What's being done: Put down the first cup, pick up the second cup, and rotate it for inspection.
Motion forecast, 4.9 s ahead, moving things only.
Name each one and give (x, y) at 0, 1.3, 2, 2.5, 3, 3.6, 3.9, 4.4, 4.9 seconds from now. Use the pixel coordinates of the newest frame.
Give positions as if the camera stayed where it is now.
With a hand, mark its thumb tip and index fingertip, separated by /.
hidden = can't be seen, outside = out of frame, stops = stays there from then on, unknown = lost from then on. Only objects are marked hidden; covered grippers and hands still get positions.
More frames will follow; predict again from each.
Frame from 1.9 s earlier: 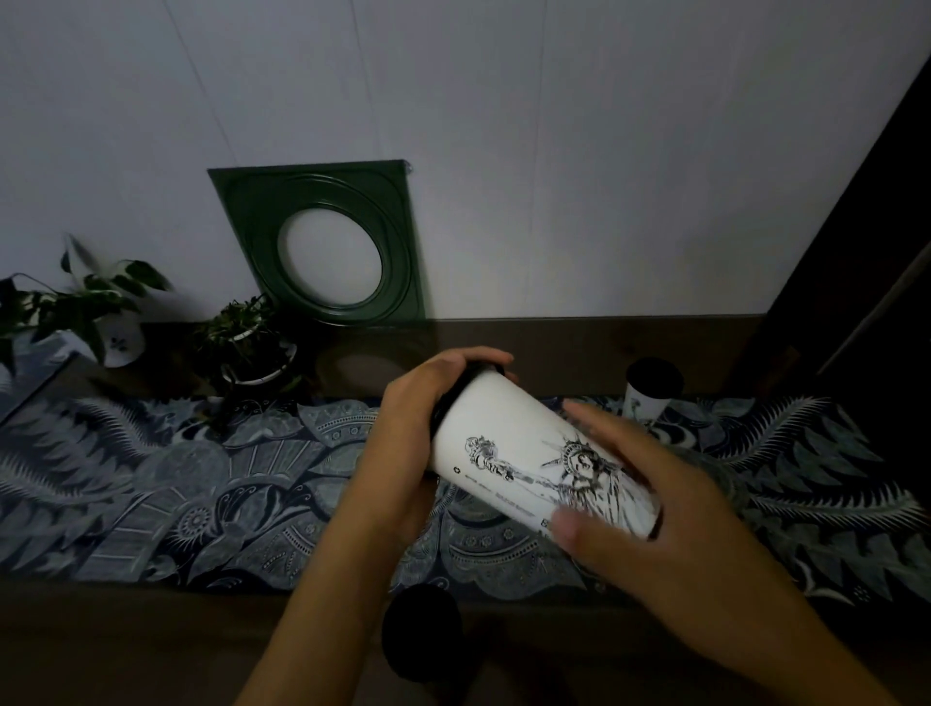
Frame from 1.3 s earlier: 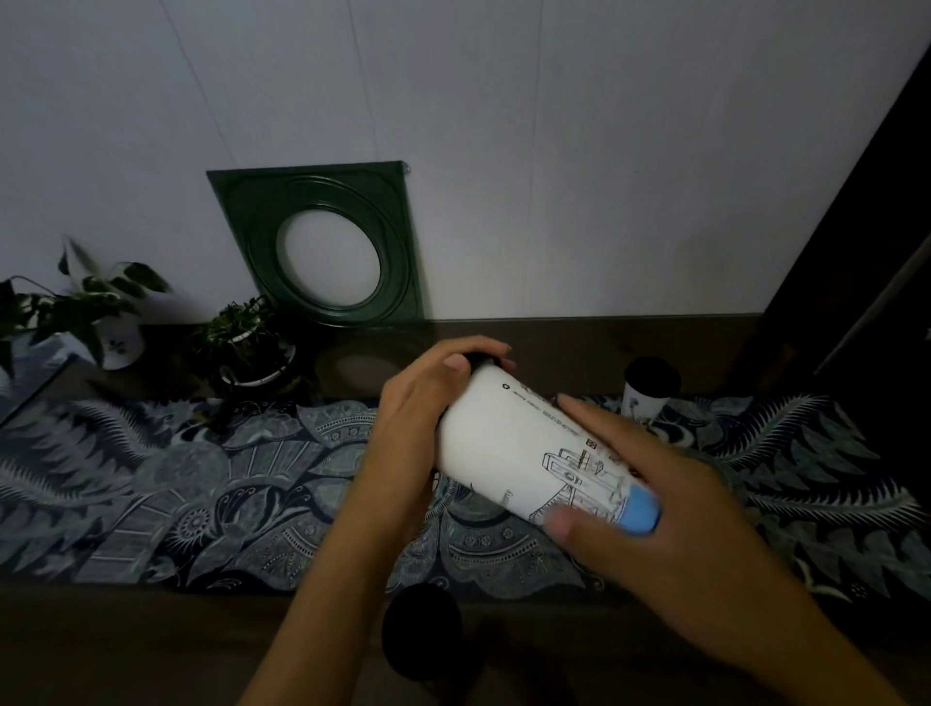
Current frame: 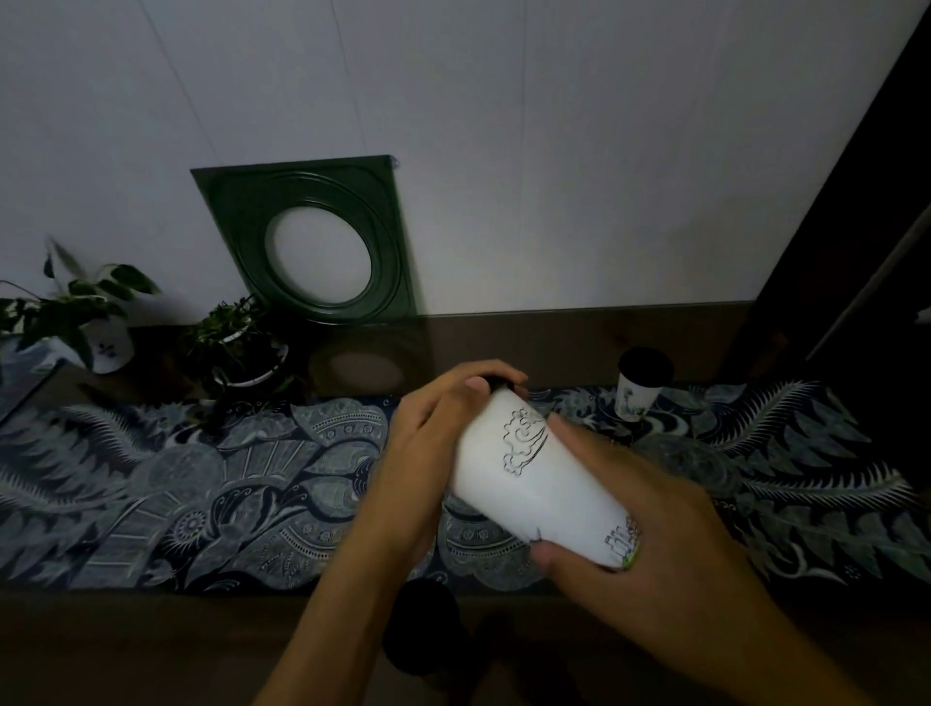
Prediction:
white printed paper cup with black lid: (532, 477) (562, 452) (562, 375) (576, 393) (588, 407) (578, 390) (594, 405) (581, 384) (584, 371)
left hand: (481, 386)/(518, 382) (486, 363)/(528, 362) (458, 371)/(495, 348) (522, 380)/(575, 392) (548, 382)/(618, 414) (487, 365)/(534, 357) (524, 381)/(595, 405) (485, 354)/(537, 360) (475, 350)/(534, 349)
right hand: (534, 563)/(548, 409) (611, 427)/(575, 401) (589, 314)/(616, 271) (555, 326)/(563, 270) (596, 365)/(557, 255) (603, 324)/(636, 279) (625, 346)/(599, 276) (627, 333)/(634, 278) (667, 304)/(637, 251)

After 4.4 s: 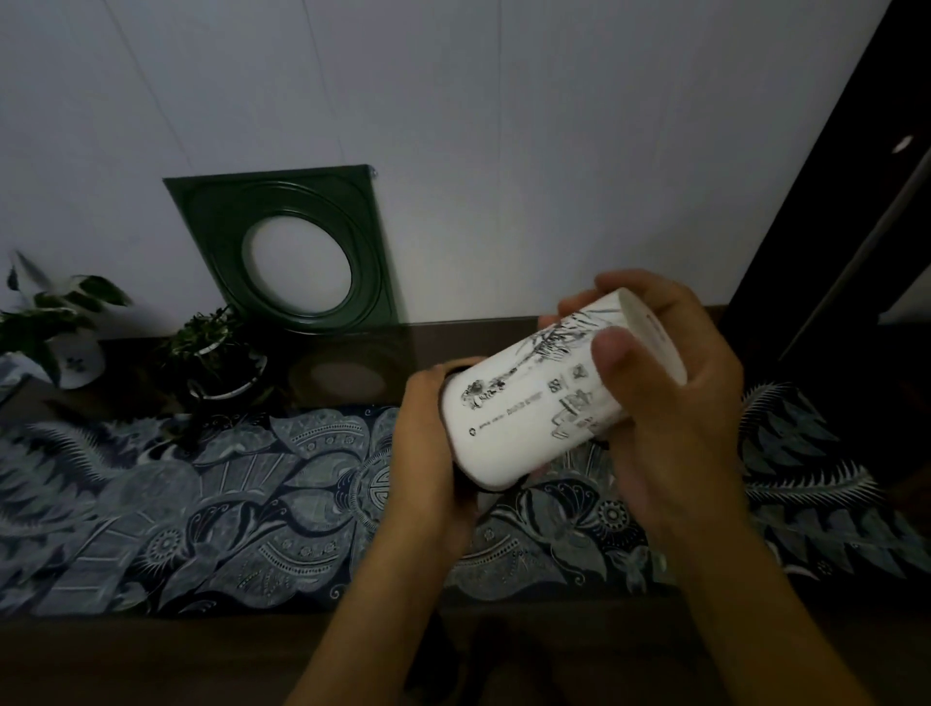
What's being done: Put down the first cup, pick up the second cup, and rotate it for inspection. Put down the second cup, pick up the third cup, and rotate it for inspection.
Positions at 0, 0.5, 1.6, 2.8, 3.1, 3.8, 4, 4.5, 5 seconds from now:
white printed paper cup with black lid: (553, 393) (554, 381) (556, 413) (573, 404) (595, 423) (583, 445) (579, 510) (569, 620) (563, 646)
left hand: (460, 365)/(511, 369) (449, 361)/(507, 359) (481, 386)/(536, 405) (464, 364)/(522, 365) (521, 386)/(568, 406) (526, 417)/(539, 425) (534, 461)/(554, 468) (536, 606)/(543, 598) (531, 630)/(535, 623)
right hand: (591, 345)/(600, 290) (626, 316)/(602, 264) (635, 361)/(577, 288) (681, 356)/(637, 302) (706, 387)/(628, 318) (583, 462)/(587, 401) (616, 490)/(598, 441) (599, 582)/(572, 586) (591, 611)/(570, 617)

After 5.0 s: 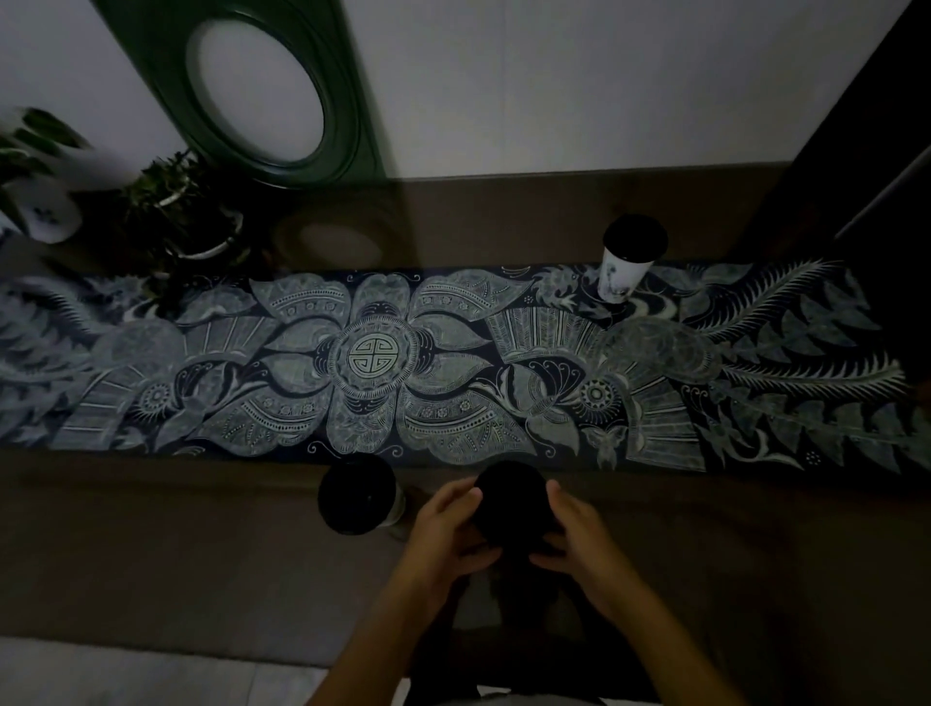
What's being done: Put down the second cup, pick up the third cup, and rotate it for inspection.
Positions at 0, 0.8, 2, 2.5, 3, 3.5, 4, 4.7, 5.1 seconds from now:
white printed paper cup with black lid: (630, 256) (630, 256) (619, 259) (643, 274) (745, 388) (855, 441) outside outside outside
left hand: (483, 496)/(490, 490) (516, 392)/(490, 325) (649, 240)/(638, 212) (599, 193)/(636, 201) (669, 287)/(732, 288) (745, 331)/(821, 330) (878, 381)/outside (908, 368)/outside outside
right hand: (547, 483)/(526, 487) (613, 388)/(653, 325) (595, 289)/(614, 260) (647, 335)/(668, 233) (753, 463)/(768, 314) (915, 519)/(894, 366) outside outside outside

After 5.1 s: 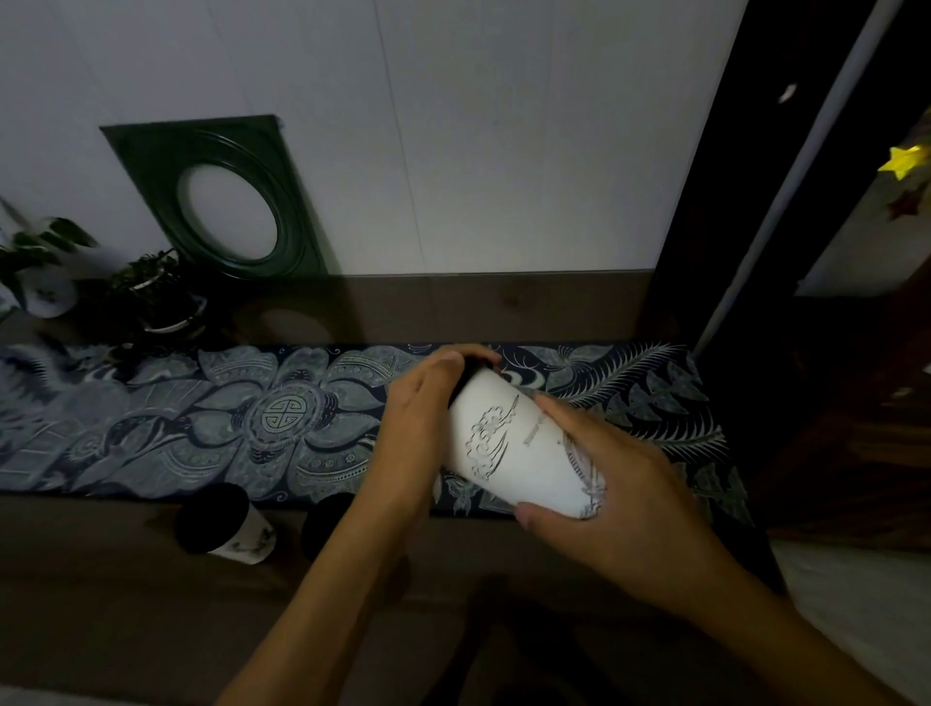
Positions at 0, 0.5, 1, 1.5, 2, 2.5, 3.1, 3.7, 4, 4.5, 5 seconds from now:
white printed paper cup with black lid: (524, 448) (521, 432) (533, 419) (538, 433) (538, 433) (533, 442) (519, 452) (513, 464) (524, 476) (557, 421) (554, 371)
left hand: (453, 352)/(502, 357) (455, 341)/(503, 345) (455, 333)/(499, 334) (459, 335)/(508, 334) (458, 337)/(511, 338) (464, 343)/(513, 347) (456, 357)/(506, 353) (443, 366)/(489, 362) (457, 368)/(507, 366) (485, 389)/(542, 416) (485, 361)/(543, 366)
right hand: (522, 514)/(532, 395) (535, 510)/(538, 376) (542, 488)/(545, 376) (556, 461)/(543, 387) (548, 483)/(539, 398) (528, 517)/(545, 380) (512, 540)/(531, 392) (500, 549)/(518, 403) (534, 516)/(522, 435) (564, 445)/(561, 329) (576, 315)/(580, 258)

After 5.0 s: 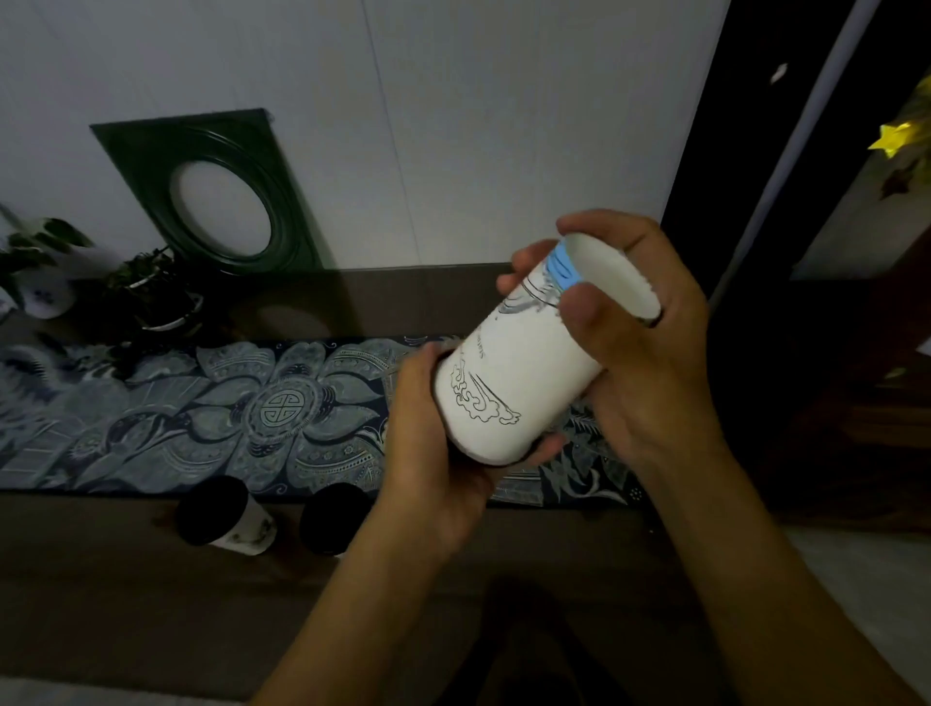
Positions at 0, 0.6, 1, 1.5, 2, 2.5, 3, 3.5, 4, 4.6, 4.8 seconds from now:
white printed paper cup with black lid: (535, 352) (557, 345) (565, 350) (565, 357) (548, 347) (565, 364) (564, 395) (565, 391) (565, 382) (571, 380) (569, 370)
left hand: (469, 345)/(528, 350) (452, 351)/(496, 331) (500, 345)/(586, 374) (514, 342)/(591, 379) (436, 343)/(509, 339) (466, 350)/(547, 367) (504, 383)/(590, 427) (480, 375)/(556, 400) (469, 368)/(531, 378) (482, 364)/(541, 370) (471, 360)/(525, 362)
right hand: (548, 293)/(557, 239) (586, 268)/(611, 242) (581, 289)/(559, 222) (580, 311)/(553, 231) (570, 299)/(574, 237) (594, 316)/(559, 243) (578, 345)/(547, 264) (582, 349)/(588, 274) (603, 332)/(593, 281) (598, 320)/(599, 265) (611, 318)/(614, 264)

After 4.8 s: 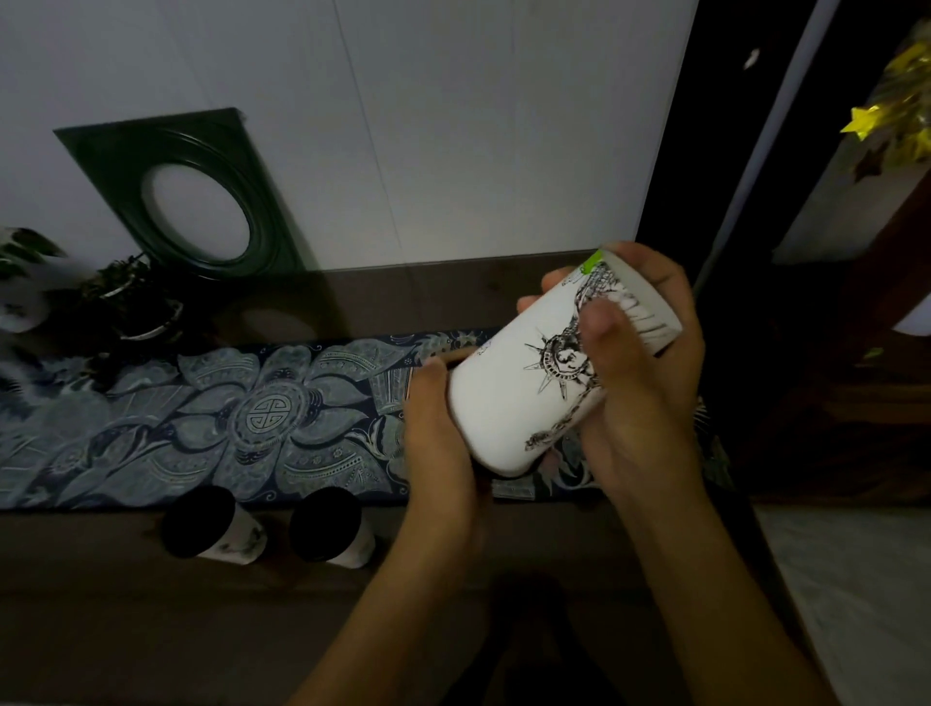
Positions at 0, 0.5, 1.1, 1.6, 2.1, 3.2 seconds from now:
white printed paper cup with black lid: (550, 364) (557, 364) (562, 365) (504, 372) (504, 433) (496, 535)
left hand: (452, 358)/(507, 358) (452, 348)/(507, 345) (459, 355)/(504, 343) (445, 370)/(466, 370) (455, 424)/(486, 419) (467, 523)/(468, 512)
right hand: (586, 310)/(589, 255) (594, 304)/(605, 269) (629, 300)/(618, 270) (495, 424)/(518, 334) (546, 431)/(533, 401) (522, 519)/(519, 517)

